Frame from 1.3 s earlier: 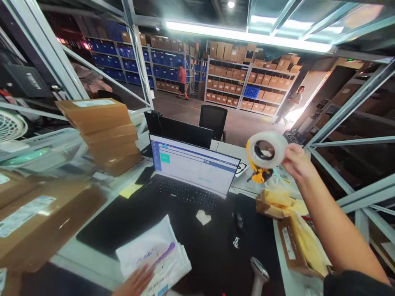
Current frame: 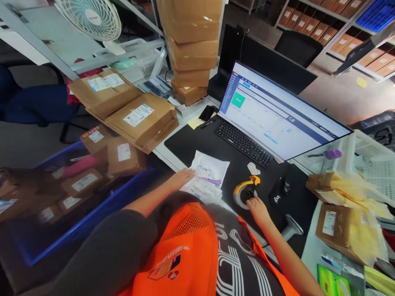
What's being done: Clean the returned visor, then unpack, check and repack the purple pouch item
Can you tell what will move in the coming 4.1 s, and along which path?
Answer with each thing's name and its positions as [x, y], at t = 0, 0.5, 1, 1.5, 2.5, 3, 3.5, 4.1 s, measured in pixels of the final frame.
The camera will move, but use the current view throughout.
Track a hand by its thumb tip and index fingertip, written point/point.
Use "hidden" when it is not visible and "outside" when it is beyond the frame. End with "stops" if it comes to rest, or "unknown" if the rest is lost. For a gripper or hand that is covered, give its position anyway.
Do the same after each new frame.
yellow tape dispenser with clear tape roll: [246, 192] [247, 191] [247, 191] [247, 191] [247, 191] [245, 190] [249, 190] [225, 179]
left hand: [185, 178]/[196, 176] [196, 185]/[199, 178] [198, 179]/[199, 179] [200, 176]/[199, 176] [204, 184]/[209, 173] [203, 181]/[209, 173] [203, 180]/[209, 172] [203, 184]/[209, 175]
right hand: [251, 205]/[244, 206] [217, 191]/[218, 188] [217, 190]/[217, 191] [220, 181]/[222, 183] [214, 185]/[211, 178] [240, 184]/[243, 191] [238, 187]/[239, 188] [223, 190]/[226, 187]

